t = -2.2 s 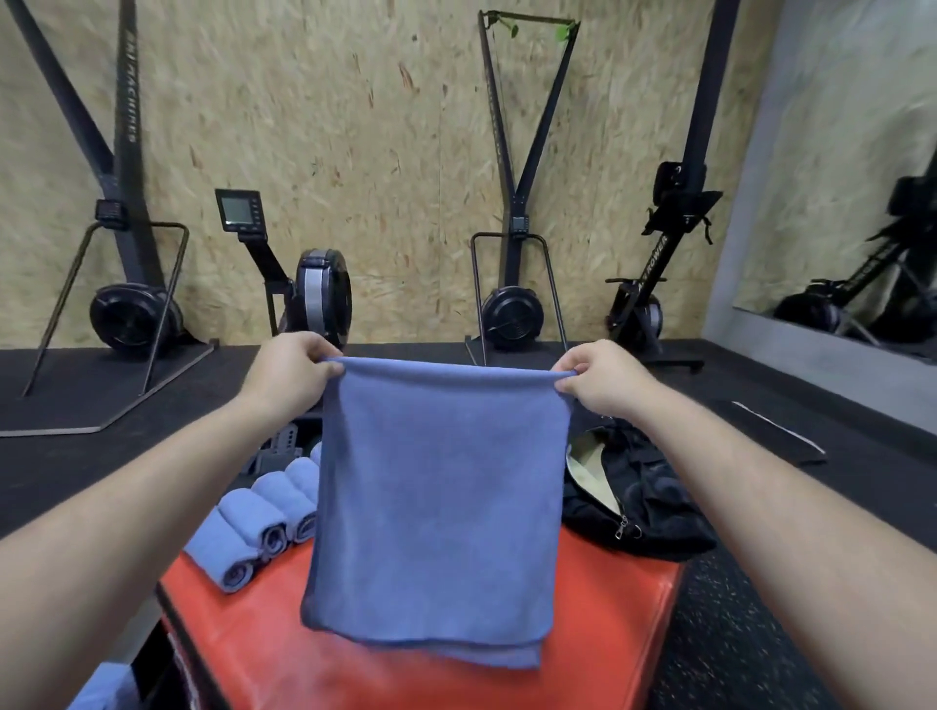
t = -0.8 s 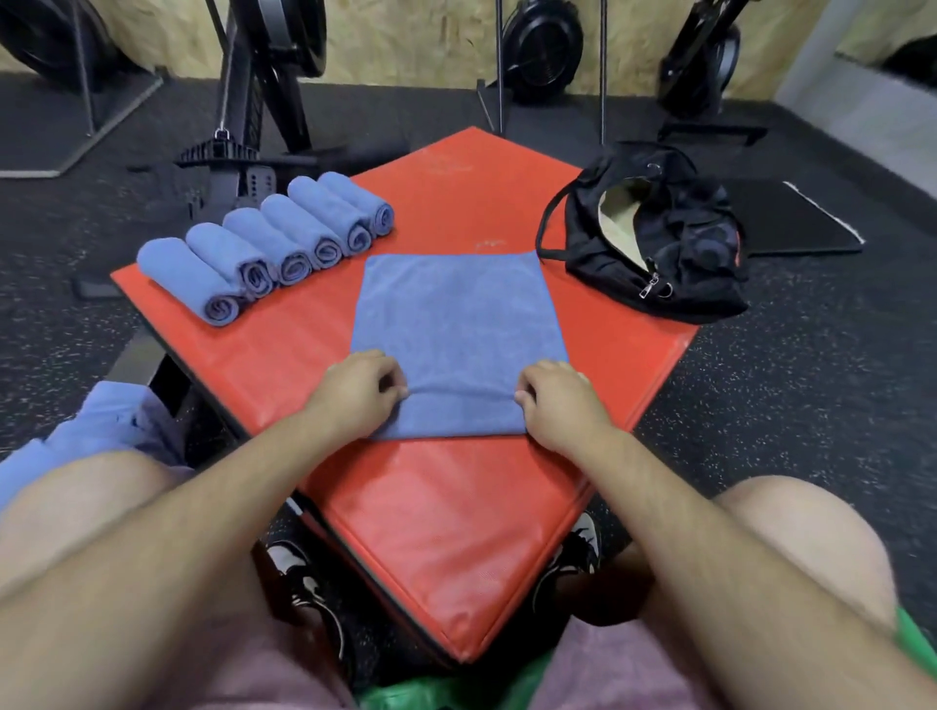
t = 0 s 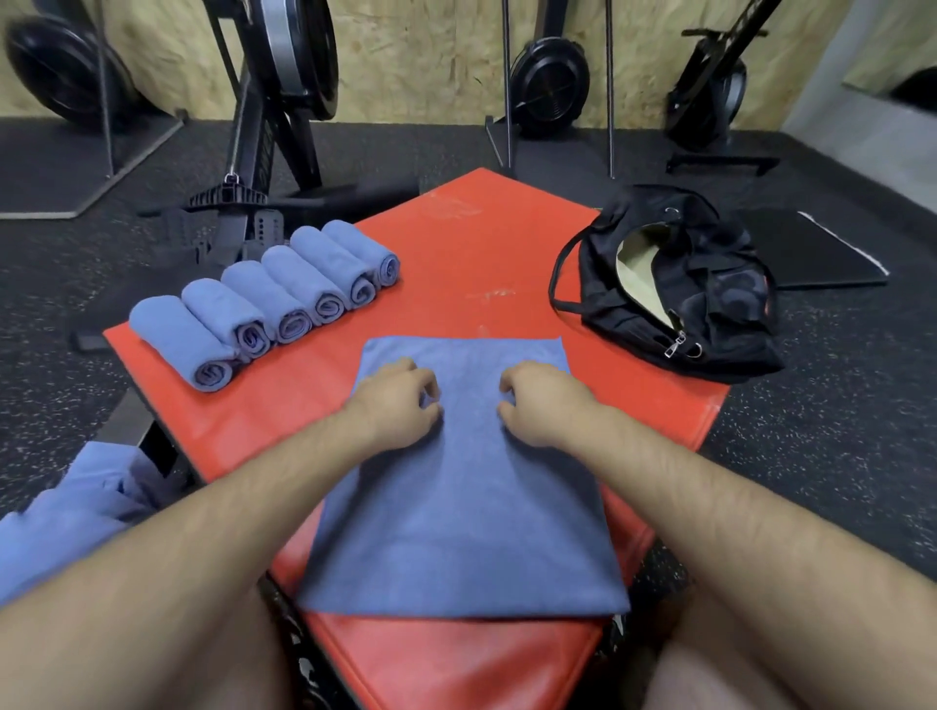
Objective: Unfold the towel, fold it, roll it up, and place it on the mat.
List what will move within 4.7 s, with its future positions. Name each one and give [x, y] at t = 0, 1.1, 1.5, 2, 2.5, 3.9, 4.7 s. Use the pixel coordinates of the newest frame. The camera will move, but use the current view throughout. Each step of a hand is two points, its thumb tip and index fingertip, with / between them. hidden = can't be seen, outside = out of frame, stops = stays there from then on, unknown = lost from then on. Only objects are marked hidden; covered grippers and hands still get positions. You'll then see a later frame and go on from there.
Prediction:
blue microfiber towel: [464, 468] [462, 464] [464, 480] [465, 487] [459, 421] [454, 191] [457, 465]
left hand: [438, 403]/[434, 399] [406, 327]/[394, 323] [394, 393]/[378, 391] [390, 363]/[388, 349] [374, 302]/[345, 300] outside [313, 464]/[304, 469]
right hand: [504, 400]/[507, 390] [541, 343]/[551, 338] [569, 397]/[567, 391] [553, 369]/[553, 360] [567, 314]/[574, 314] [702, 21]/[685, 25] [615, 476]/[617, 480]

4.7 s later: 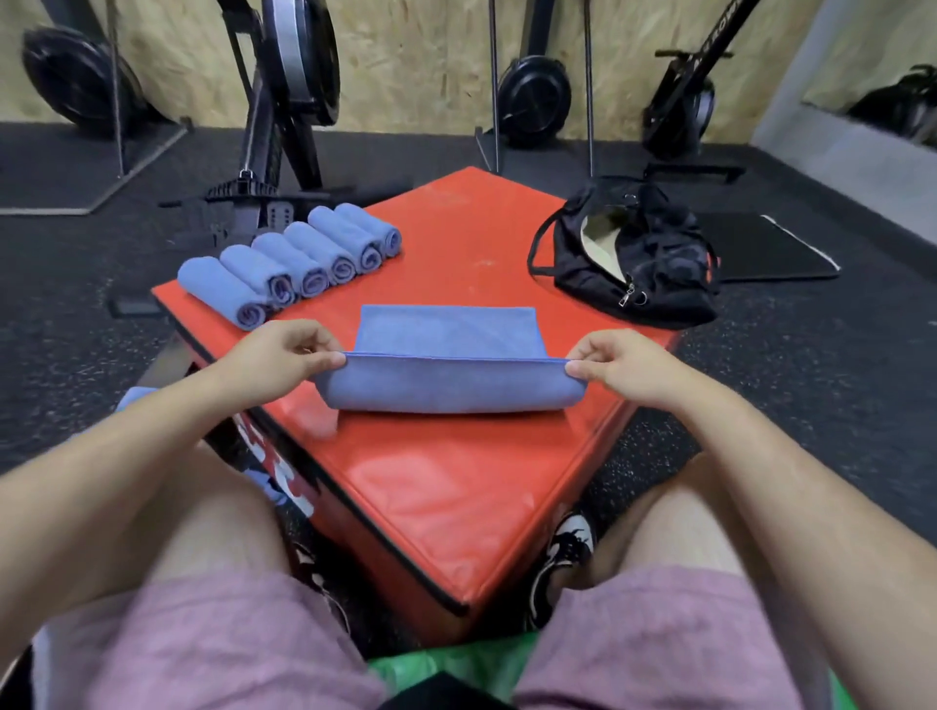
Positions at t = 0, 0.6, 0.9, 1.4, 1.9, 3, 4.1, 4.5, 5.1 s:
left hand: [341, 361]/[336, 363] [365, 293]/[365, 298] [367, 315]/[370, 317] [449, 323]/[462, 322] [417, 368]/[416, 362] [392, 428]/[394, 416] [399, 404]/[399, 394] [398, 386]/[405, 383] [400, 385]/[402, 380]
right hand: [570, 372]/[571, 373] [535, 302]/[537, 307] [532, 319]/[533, 319] [445, 378]/[438, 373] [466, 381]/[467, 376] [492, 437]/[483, 421] [495, 410]/[488, 398] [497, 399]/[492, 387] [492, 393]/[494, 396]

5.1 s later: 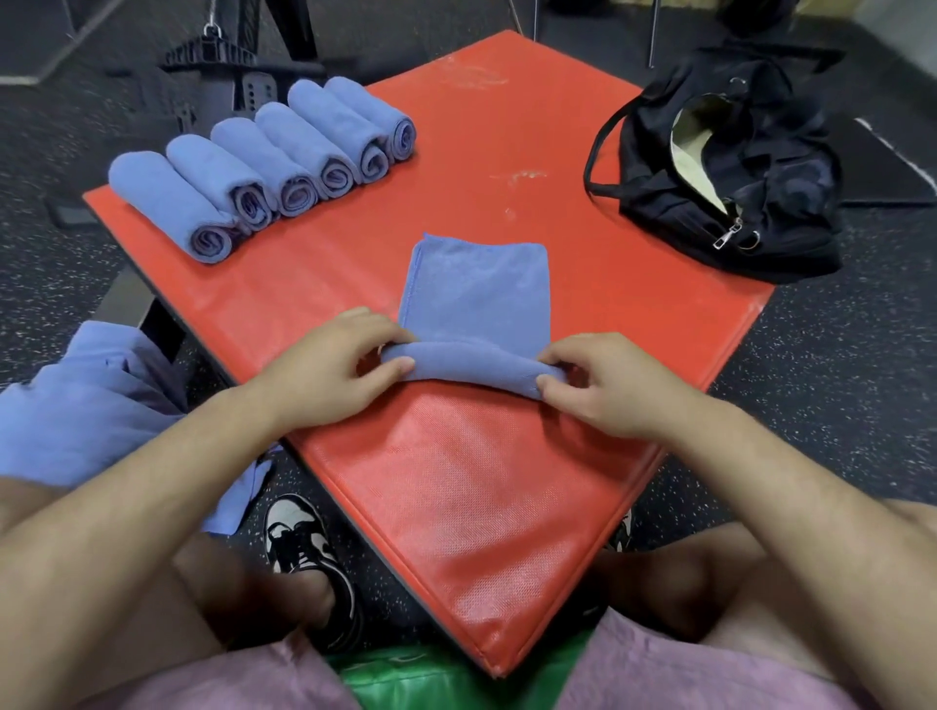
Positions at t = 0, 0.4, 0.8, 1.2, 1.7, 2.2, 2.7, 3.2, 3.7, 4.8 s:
blue microfiber towel: [474, 325] [479, 324] [479, 356] [474, 342] [482, 347] [495, 333] [494, 245] [380, 173] [211, 108] [169, 175]
left hand: [415, 363]/[417, 351] [424, 359]/[412, 341] [422, 349]/[414, 363] [439, 383]/[417, 336] [444, 321]/[439, 310] [481, 348]/[474, 296] [455, 249]/[442, 213] [378, 143]/[381, 185] [183, 75]/[174, 79] [102, 141]/[104, 121]
right hand: [541, 379]/[542, 380] [539, 379]/[536, 366] [547, 373]/[552, 386] [530, 389]/[531, 345] [547, 350]/[528, 334] [539, 343]/[529, 315] [562, 257]/[568, 220] [437, 219]/[413, 156] [207, 98]/[204, 107] [114, 127]/[122, 123]

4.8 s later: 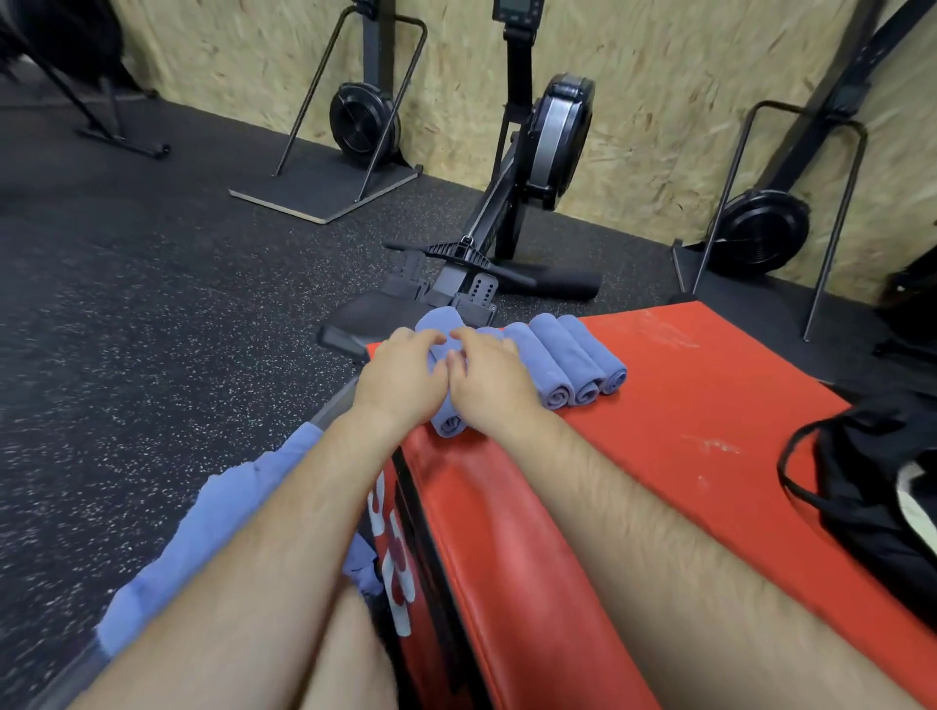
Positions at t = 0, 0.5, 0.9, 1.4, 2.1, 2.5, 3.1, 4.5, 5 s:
blue towel with Yoga Fitness logo: hidden [250, 564] [223, 558] [203, 560] [716, 404] [718, 600] [710, 605] [735, 619] [839, 558]
left hand: [444, 357]/[444, 339] [224, 471]/[234, 450] [205, 549]/[197, 540] [178, 452]/[181, 455] [654, 215]/[655, 217] [676, 603]/[669, 609] [638, 558]/[627, 558] [640, 584]/[629, 577] [707, 357]/[711, 362]
right hand: [456, 351]/[454, 343] [257, 492]/[259, 464] [251, 537]/[252, 507] [234, 492]/[249, 492] [777, 305]/[771, 289] [772, 704]/[758, 682] [759, 588]/[767, 596] [844, 688]/[833, 680] outside

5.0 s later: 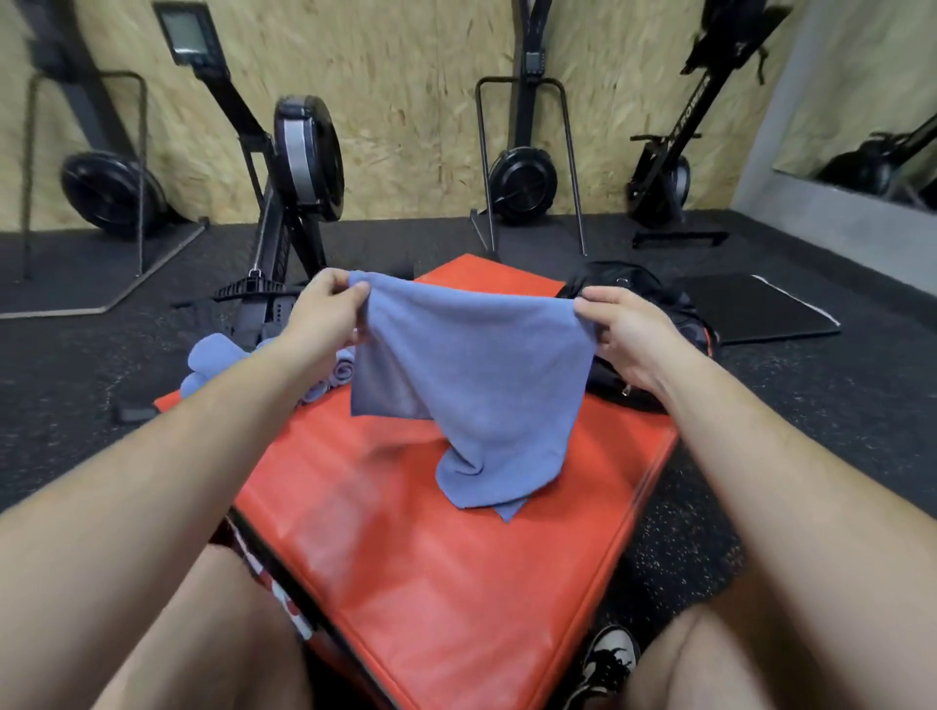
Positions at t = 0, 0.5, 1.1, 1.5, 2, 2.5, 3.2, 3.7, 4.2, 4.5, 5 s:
blue towel with Yoga Fitness logo: [476, 373] [446, 295] [466, 331] [452, 269] [454, 415] [451, 433] [453, 468] [455, 488] stops
left hand: [364, 283]/[366, 285] [347, 163]/[346, 156] [343, 186]/[336, 191] [339, 206]/[339, 211] [357, 450]/[358, 461] [411, 469]/[405, 466] [437, 496]/[430, 468] [419, 397]/[420, 393] [412, 407]/[390, 406] [398, 403]/[384, 395] [392, 400]/[388, 398]
right hand: [572, 307]/[577, 298] [581, 189]/[577, 187] [586, 204]/[584, 203] [570, 216]/[566, 215] [556, 462]/[551, 465] [499, 469]/[499, 467] [481, 497]/[489, 470] [492, 403]/[490, 394] [506, 401]/[508, 387] [520, 390]/[524, 393] [520, 390]/[517, 391]

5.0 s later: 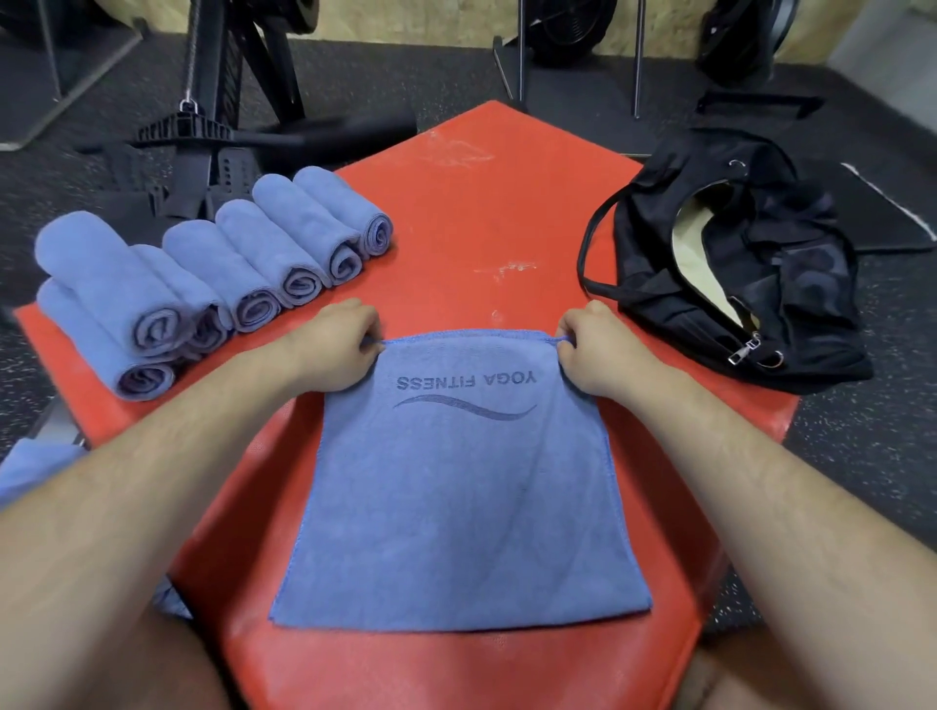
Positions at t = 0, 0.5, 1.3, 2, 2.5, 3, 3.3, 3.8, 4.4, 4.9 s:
blue towel with Yoga Fitness logo: [463, 479] [464, 456] [458, 458] [445, 506] [483, 238] [469, 477] [474, 531] [469, 448] [464, 450] [454, 450]
left hand: [375, 346]/[370, 343] [363, 320]/[347, 321] [220, 264]/[111, 246] outside [195, 94]/[190, 89] [295, 515]/[286, 517] [307, 479]/[299, 476] [333, 384]/[324, 391] [384, 391]/[394, 378] [434, 405]/[440, 403]
right hand: [568, 343]/[563, 344] [595, 322]/[603, 324] [779, 238]/[801, 243] outside [795, 176]/[801, 173] [656, 533]/[653, 538] [684, 497]/[684, 493] [601, 377]/[599, 380] [569, 389]/[558, 373] [514, 441]/[483, 425]

